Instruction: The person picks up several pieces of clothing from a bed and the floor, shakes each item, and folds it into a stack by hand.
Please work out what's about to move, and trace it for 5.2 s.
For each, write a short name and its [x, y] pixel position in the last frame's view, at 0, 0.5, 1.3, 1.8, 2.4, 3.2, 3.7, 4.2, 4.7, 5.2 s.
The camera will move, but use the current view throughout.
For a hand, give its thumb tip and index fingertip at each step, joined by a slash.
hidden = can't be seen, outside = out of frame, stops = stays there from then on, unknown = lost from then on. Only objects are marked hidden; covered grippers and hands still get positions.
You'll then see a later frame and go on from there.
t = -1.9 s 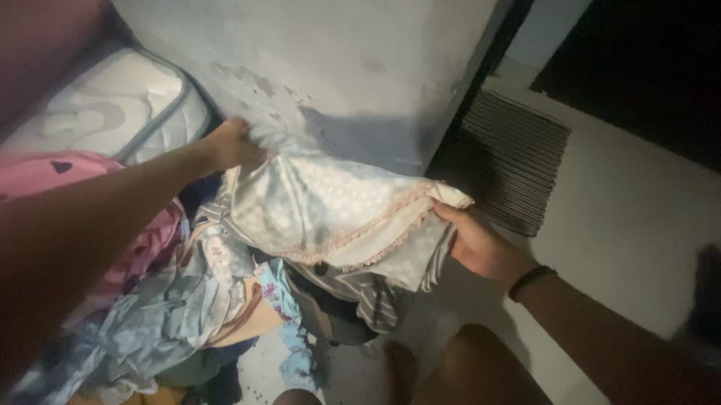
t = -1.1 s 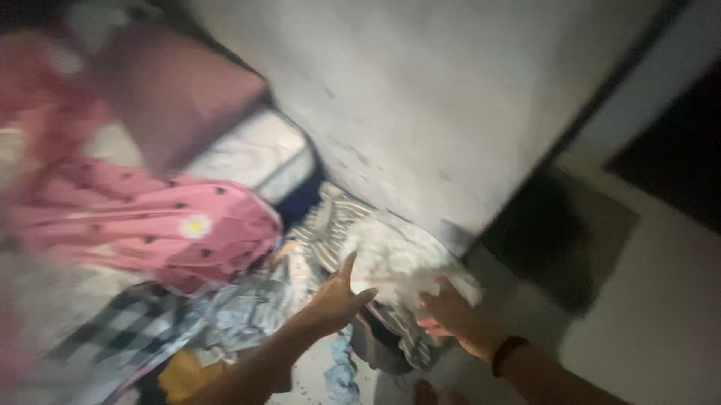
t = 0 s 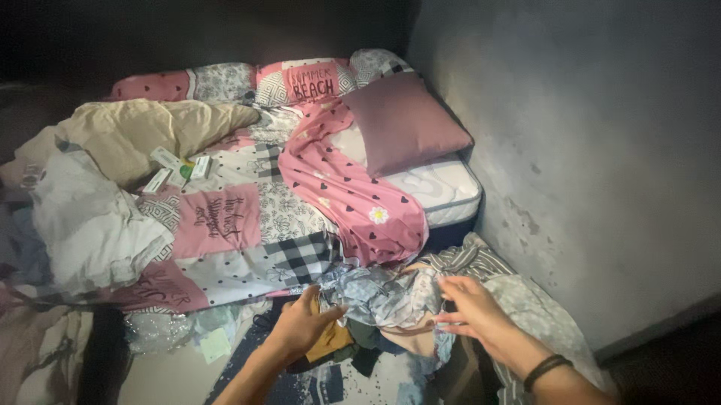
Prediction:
grey patterned satin pants: [374, 295] [374, 295] [374, 295] [374, 295] [388, 313] [340, 229] [371, 193] [333, 199] [335, 179] [346, 210]
left hand: [345, 311]/[317, 286] [347, 277]/[326, 269] [341, 249]/[328, 244] [351, 293]/[346, 296] [359, 296]/[354, 297] [334, 211]/[351, 217] [345, 165]/[352, 170] [315, 144]/[326, 148] [321, 123]/[325, 124] [340, 177]/[340, 190]
right hand: [444, 283]/[444, 285] [393, 254]/[395, 257] [381, 223]/[390, 225] [384, 303]/[384, 299] [413, 330]/[414, 322] [359, 221]/[353, 225] [374, 176]/[367, 178] [356, 195]/[344, 194] [368, 125]/[353, 153] [388, 150]/[372, 156]

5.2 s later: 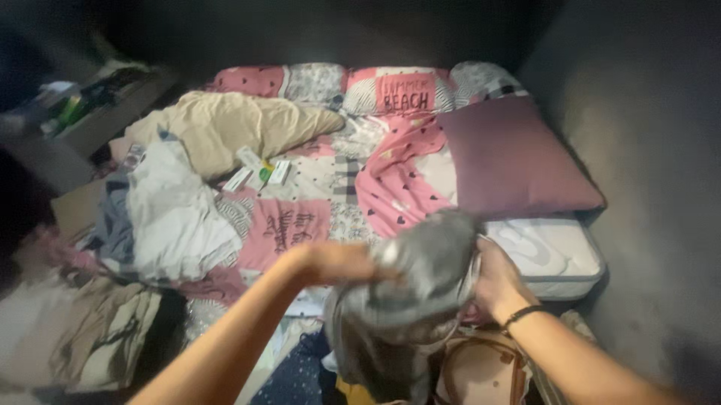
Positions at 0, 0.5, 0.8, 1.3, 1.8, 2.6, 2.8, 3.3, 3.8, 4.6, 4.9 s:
grey patterned satin pants: [403, 298] [373, 335] [358, 384] outside outside outside outside outside outside outside outside
left hand: [403, 283]/[399, 282] [355, 270]/[366, 261] [325, 308]/[338, 301] outside/[281, 385] outside outside outside outside outside outside outside
right hand: [476, 222]/[451, 224] [375, 287]/[362, 293] [376, 285]/[375, 281] [335, 349]/[323, 350] outside/[290, 388] [323, 357]/[333, 352] [320, 358]/[329, 356] [326, 383]/[319, 391] outside outside outside

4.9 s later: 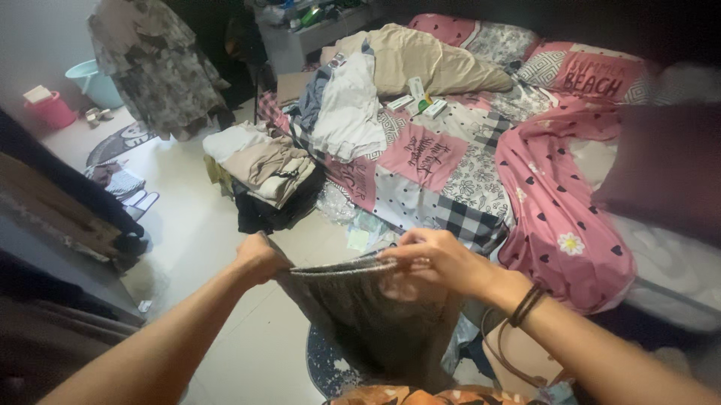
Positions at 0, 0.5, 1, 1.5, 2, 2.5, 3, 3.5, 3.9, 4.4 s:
grey patterned satin pants: [377, 321] [365, 311] [366, 321] [373, 322] [392, 317] [383, 321] [382, 322] [385, 306] [382, 330] [381, 326]
left hand: [292, 267]/[277, 252] [287, 249]/[273, 248] [294, 258]/[278, 243] [310, 302]/[333, 274] [359, 315]/[387, 276] [337, 322]/[381, 287] [331, 303]/[367, 291] [337, 279]/[336, 265] [337, 305]/[371, 290] [350, 310]/[362, 291]
right hand: [406, 276]/[384, 257] [405, 264]/[409, 253] [424, 282]/[401, 267] [418, 251]/[410, 243] [410, 247]/[422, 229] [384, 246]/[388, 244] [388, 264]/[385, 231] [418, 224]/[412, 215] [391, 273]/[382, 260] [392, 318]/[375, 265]

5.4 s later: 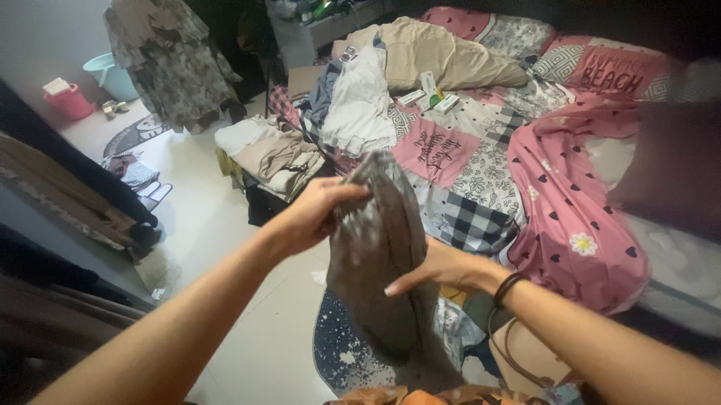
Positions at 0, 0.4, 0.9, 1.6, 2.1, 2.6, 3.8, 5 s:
grey patterned satin pants: [381, 259] [367, 229] [349, 268] [355, 224] [399, 238] [395, 231] [317, 198] [372, 264]
left hand: [363, 196]/[368, 199] [348, 139]/[362, 148] [300, 171]/[332, 190] [372, 310]/[365, 262] [309, 173]/[392, 206] [319, 56]/[417, 99] [234, 42]/[300, 77] [324, 182]/[347, 187]
right hand: [393, 287]/[373, 240] [386, 286]/[374, 251] [371, 186]/[344, 200] [402, 112]/[364, 125] [458, 116]/[438, 126] [445, 187]/[419, 210] [311, 289]/[346, 293] [307, 144]/[305, 116]

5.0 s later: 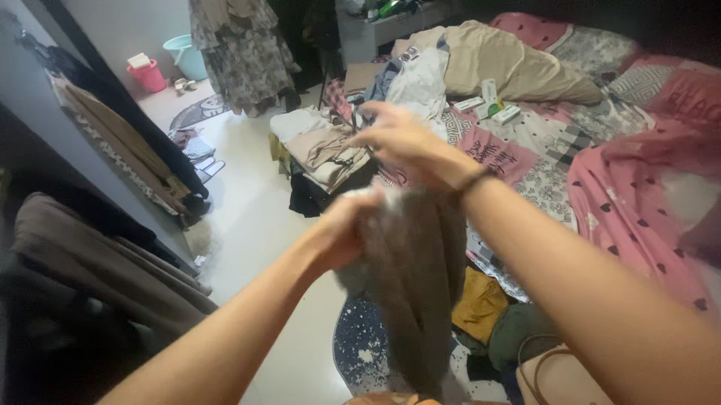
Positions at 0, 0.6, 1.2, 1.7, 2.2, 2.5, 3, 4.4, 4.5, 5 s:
grey patterned satin pants: [411, 276] [398, 236] [408, 223] [373, 259] [367, 244] [382, 247] [385, 276] [437, 285] [446, 297] [492, 393]
left hand: [376, 185]/[398, 193] [357, 99]/[411, 134] [328, 68]/[397, 105] [249, 112]/[307, 117] [198, 130]/[249, 120] [218, 138]/[268, 131] [335, 192]/[347, 184] [426, 219]/[441, 207] [430, 232]/[456, 211] [507, 295]/[539, 301]
right hand: [364, 144]/[365, 115] [412, 255]/[424, 242] [439, 178]/[414, 183] [422, 186]/[410, 174] [446, 236]/[415, 237] [443, 261]/[412, 241] [419, 230]/[413, 234] [449, 241]/[456, 229] [468, 253]/[463, 239] [526, 329]/[564, 287]

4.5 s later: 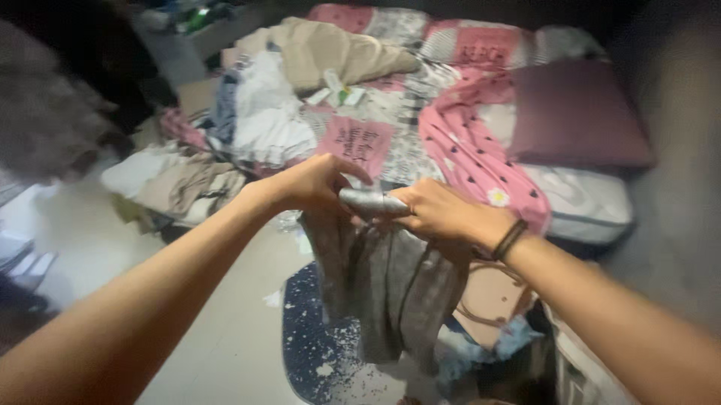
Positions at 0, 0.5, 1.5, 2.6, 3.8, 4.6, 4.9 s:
grey patterned satin pants: [389, 270] [457, 328] [715, 286] [633, 325] [579, 373] [601, 395] [624, 399]
left hand: [349, 219]/[363, 190] [433, 242]/[457, 235] [624, 299]/[595, 304] [620, 314]/[600, 320] [595, 373]/[575, 368] [605, 390]/[592, 389] [621, 401]/[601, 395]
right hand: [389, 222]/[380, 212] [460, 262]/[471, 215] outside [717, 353]/[681, 338] outside outside outside

